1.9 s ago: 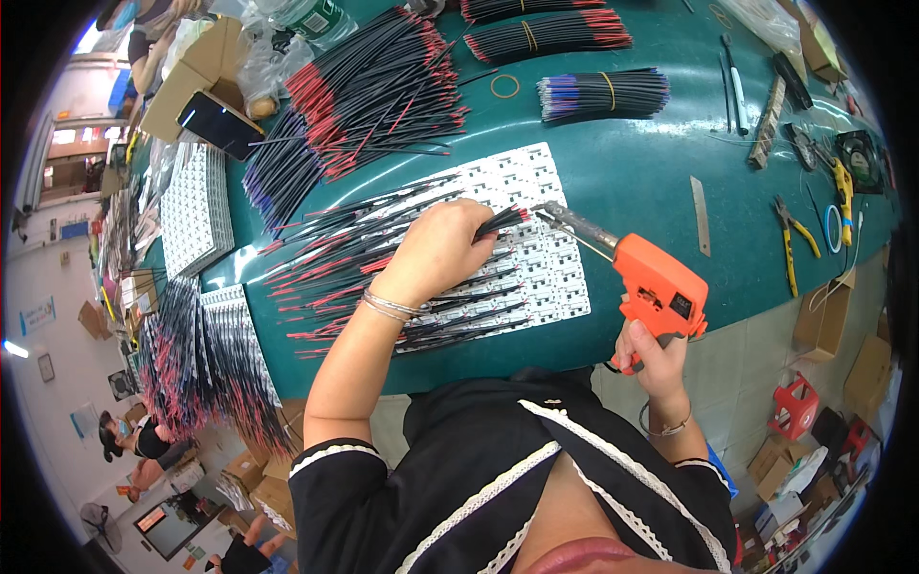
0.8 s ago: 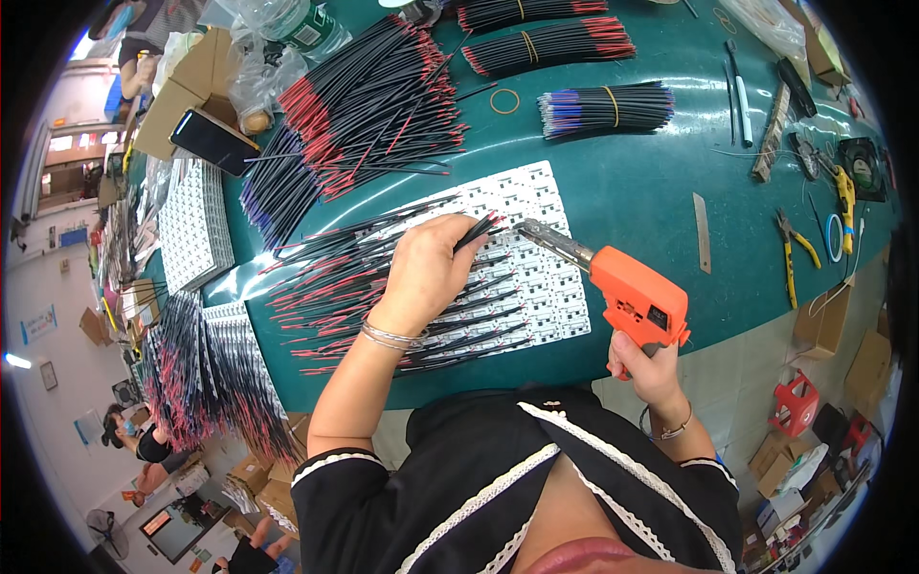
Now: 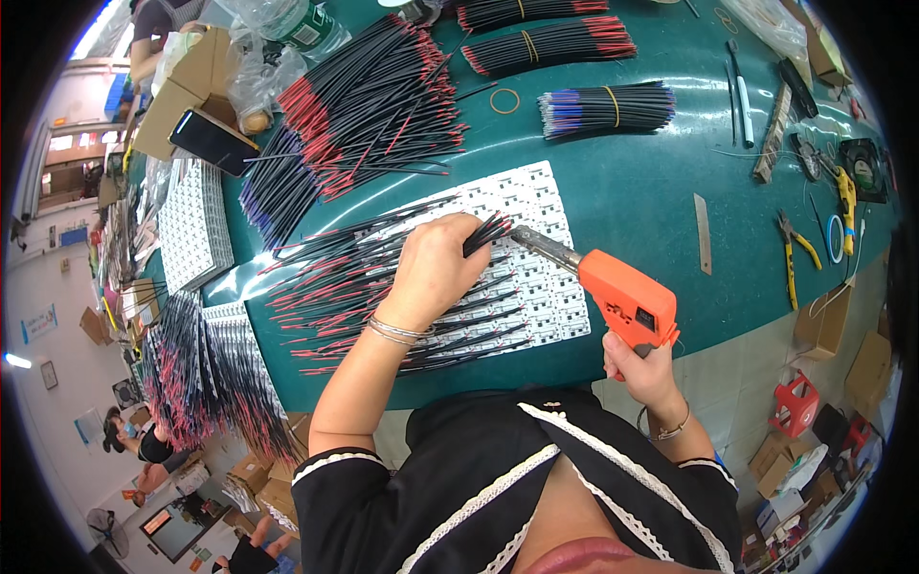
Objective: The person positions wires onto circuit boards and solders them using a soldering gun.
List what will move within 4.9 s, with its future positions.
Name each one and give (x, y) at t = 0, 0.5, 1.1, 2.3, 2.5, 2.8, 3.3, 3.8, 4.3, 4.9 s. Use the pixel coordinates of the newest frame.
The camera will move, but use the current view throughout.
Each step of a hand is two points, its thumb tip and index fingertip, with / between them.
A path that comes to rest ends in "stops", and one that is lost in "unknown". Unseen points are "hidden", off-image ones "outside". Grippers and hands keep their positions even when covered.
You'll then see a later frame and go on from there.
orange soldering gun: (625, 294) (633, 297) (649, 288) (640, 263) (635, 267) (629, 270) (622, 272) (631, 273) (630, 275) (683, 249)
small bunch of black wires with red tips: (484, 234) (485, 231) (486, 231) (452, 207) (463, 210) (471, 215) (473, 214) (474, 215) (480, 212) (502, 206)
left hand: (483, 246)/(473, 239) (486, 241)/(471, 236) (490, 241)/(479, 237) (470, 214)/(456, 212) (476, 220)/(460, 221) (481, 224)/(460, 232) (482, 225)/(461, 227) (482, 223)/(460, 225) (487, 224)/(468, 221) (500, 226)/(489, 213)
right hand: (608, 335)/(606, 319) (616, 335)/(612, 327) (628, 329)/(622, 310) (621, 307)/(615, 284) (618, 310)/(614, 294) (613, 312)/(610, 300) (607, 312)/(607, 306) (616, 315)/(611, 300) (614, 315)/(613, 312) (664, 283)/(650, 262)

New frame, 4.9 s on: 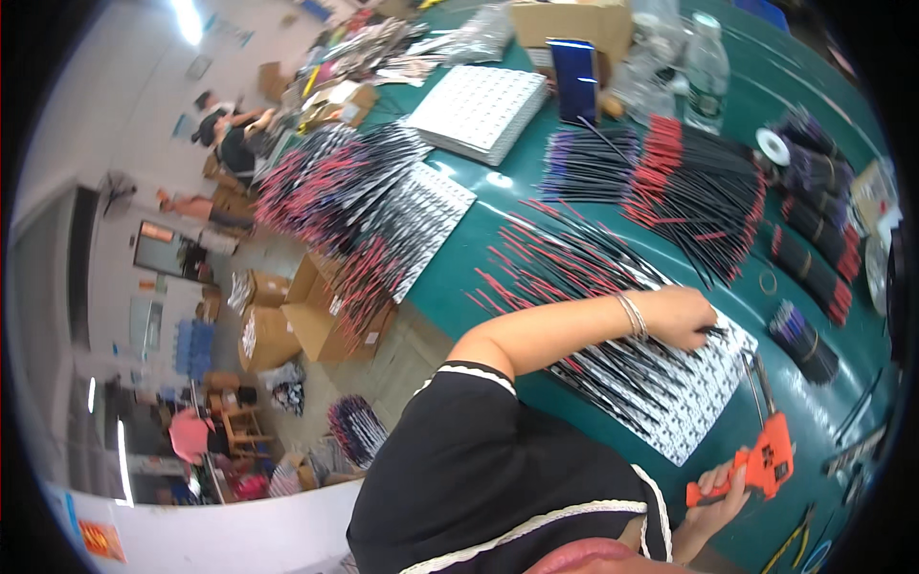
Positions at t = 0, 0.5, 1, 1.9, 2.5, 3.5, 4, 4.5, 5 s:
orange soldering gun: (768, 455) (775, 442) (762, 443) (732, 442) (728, 439) (733, 447) (747, 437) (744, 428) (740, 424)
small bunch of black wires with red tips: (709, 331) (699, 327) (694, 279) (693, 323) (695, 324) (701, 328) (701, 303) (698, 305) (699, 312)
left hand: (699, 341)/(697, 327) (692, 339)/(695, 327) (700, 298)/(698, 286) (694, 329)/(692, 317) (695, 330)/(691, 319) (698, 333)/(694, 323) (704, 312)/(704, 301) (700, 313)/(702, 300) (700, 318)/(703, 308)
right hand: (743, 466)/(745, 447) (752, 454)/(751, 437) (732, 456)/(738, 437) (707, 456)/(706, 451) (702, 453)/(701, 453) (707, 459)/(706, 454) (719, 451)/(723, 436) (718, 443)/(719, 438) (715, 439)/(714, 436)

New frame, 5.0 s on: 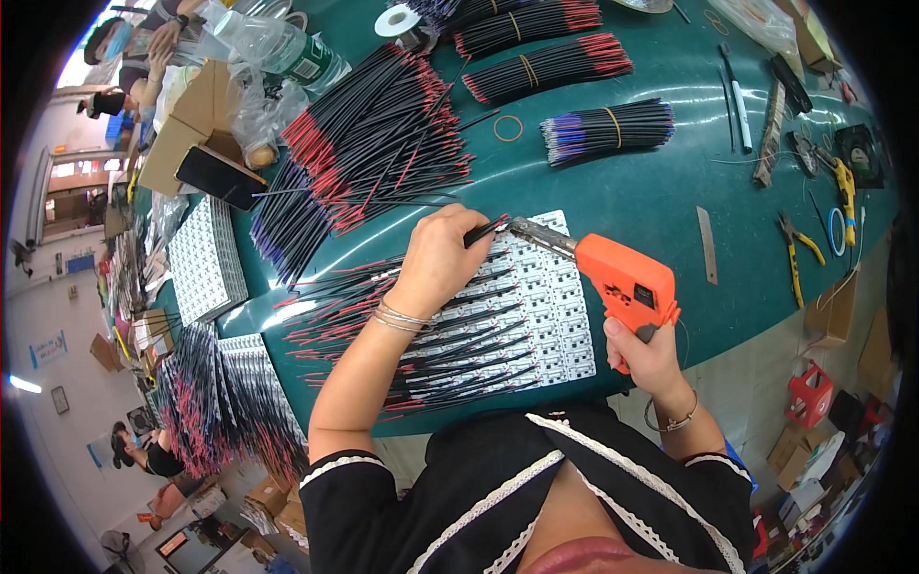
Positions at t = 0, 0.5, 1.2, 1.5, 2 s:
orange soldering gun: (623, 278) (633, 280) (626, 283) (660, 284) (685, 317)
small bunch of black wires with red tips: (482, 231) (484, 229) (492, 231) (488, 232) (432, 200)
left hand: (489, 235)/(483, 223) (490, 233)/(483, 223) (494, 237)/(489, 227) (492, 237)/(488, 224) (432, 216)/(436, 203)
right hand: (609, 320)/(609, 313) (618, 322)/(616, 315) (611, 324)/(612, 319) (635, 327)/(633, 315) (657, 357)/(655, 333)

